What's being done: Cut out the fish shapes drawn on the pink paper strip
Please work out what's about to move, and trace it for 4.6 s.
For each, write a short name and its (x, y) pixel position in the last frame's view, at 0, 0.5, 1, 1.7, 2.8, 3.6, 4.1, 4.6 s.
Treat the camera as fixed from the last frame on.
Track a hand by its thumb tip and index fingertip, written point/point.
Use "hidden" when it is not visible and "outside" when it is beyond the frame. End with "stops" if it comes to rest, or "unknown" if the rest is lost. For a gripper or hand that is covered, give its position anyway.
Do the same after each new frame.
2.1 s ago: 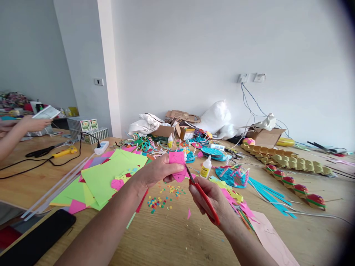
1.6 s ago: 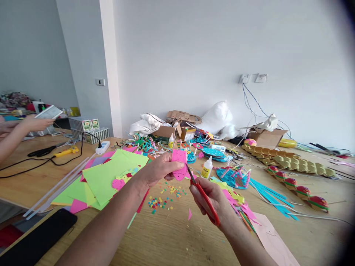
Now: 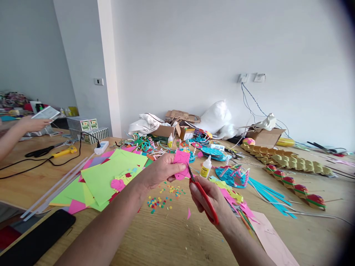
left hand: (189, 166)/(180, 176) (189, 165)/(181, 175) (188, 164)/(182, 173) (189, 166)/(183, 174) (186, 165)/(177, 175) (185, 164)/(176, 171) (184, 165)/(174, 170) unknown

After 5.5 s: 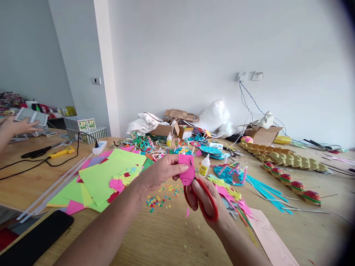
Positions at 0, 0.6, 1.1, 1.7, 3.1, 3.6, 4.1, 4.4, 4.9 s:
red-handled scissors: (200, 188) (199, 188) (200, 191) (200, 191) (200, 190) (200, 190) (199, 191) (198, 191) (206, 213)
pink paper piece with fish outline: (186, 168) (186, 167) (191, 171) (191, 171) (190, 172) (190, 173) (190, 174) (189, 177) (191, 184)
left hand: (191, 167)/(188, 174) (189, 161)/(187, 165) (194, 165)/(188, 171) (194, 165)/(187, 172) (191, 164)/(187, 173) (191, 165)/(186, 174) (191, 164)/(184, 174) (193, 168)/(185, 175) (195, 179)/(187, 182)
right hand: (189, 179)/(190, 196) (189, 181)/(191, 198) (190, 179)/(183, 187) (190, 179)/(190, 196) (188, 179)/(192, 196) (188, 180)/(186, 191) (187, 181)/(186, 190) (187, 180)/(185, 190) (197, 200)/(201, 218)

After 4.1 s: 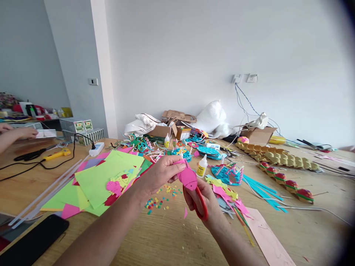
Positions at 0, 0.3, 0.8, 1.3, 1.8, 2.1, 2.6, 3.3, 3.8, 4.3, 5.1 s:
red-handled scissors: (196, 191) (195, 192) (203, 214) (215, 185) (223, 164) (213, 167) (209, 171) (186, 188) (189, 187) stops
pink paper piece with fish outline: (187, 175) (186, 177) (188, 184) (187, 194) (195, 161) (186, 160) (184, 161) (171, 152) (175, 156) stops
left hand: (188, 165)/(181, 175) (190, 168)/(182, 176) (192, 179)/(184, 183) (189, 189)/(190, 192) (185, 157)/(184, 161) (195, 164)/(194, 165) (193, 165)/(195, 170) (179, 153)/(180, 160) (184, 157)/(185, 166) (183, 156)/(184, 163) (184, 156)/(185, 160)
right hand: (184, 181)/(183, 191) (185, 180)/(182, 190) (194, 201)/(198, 219) (195, 188)/(201, 183) (206, 161)/(212, 165) (198, 162)/(203, 166) (192, 169)/(197, 170) (178, 179)/(179, 191) (180, 176)/(180, 188) stops

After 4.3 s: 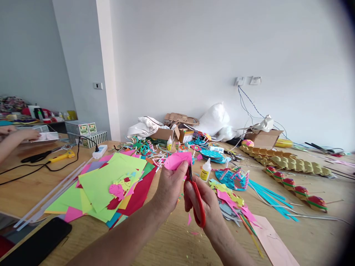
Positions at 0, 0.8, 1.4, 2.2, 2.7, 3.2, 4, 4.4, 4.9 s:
pink paper piece with fish outline: (179, 160) (178, 159) (179, 157) (180, 157) (182, 158) (182, 158) (183, 159) (182, 159) (185, 163)
left hand: (186, 160)/(188, 167) (188, 160)/(188, 164) (185, 158)/(189, 163) (187, 160)/(191, 168) (188, 162)/(188, 173) (187, 162)/(188, 172) (188, 163)/(188, 173) (188, 161)/(189, 168) (187, 161)/(183, 160)
right hand: (183, 179)/(185, 193) (185, 180)/(186, 194) (184, 180)/(190, 194) (185, 180)/(190, 195) (186, 181)/(194, 196) (185, 182)/(190, 194) stops

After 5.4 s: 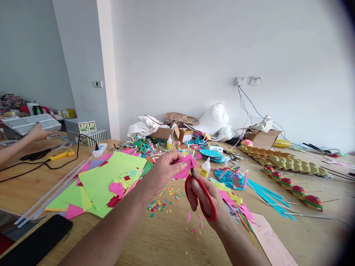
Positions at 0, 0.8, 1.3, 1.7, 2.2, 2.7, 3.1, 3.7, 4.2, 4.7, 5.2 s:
red-handled scissors: (199, 188) (198, 189) (199, 189) (199, 189) (199, 188) (198, 188) (197, 188) (196, 189) (211, 181) (223, 175) (215, 177)
pink paper piece with fish outline: (185, 166) (185, 166) (185, 167) (185, 168) (186, 168) (185, 168) (186, 172) (185, 176) (183, 178) (197, 166) (189, 163)
left hand: (191, 163)/(187, 168) (192, 162)/(189, 170) (191, 163)/(189, 170) (192, 164)/(192, 171) (192, 164)/(192, 171) (191, 161)/(189, 171) (194, 166)/(189, 174) (194, 169)/(185, 178) (192, 182)/(186, 187) (189, 159)/(188, 165) (193, 167)/(189, 176)
right hand: (188, 178)/(193, 195) (188, 179)/(190, 195) (189, 180)/(193, 196) (190, 180)/(190, 196) (190, 179)/(191, 195) (188, 178)/(190, 193) (189, 179)/(189, 192) (188, 181)/(187, 196) (193, 179)/(198, 175) (205, 169)/(212, 172) (197, 173)/(202, 173)

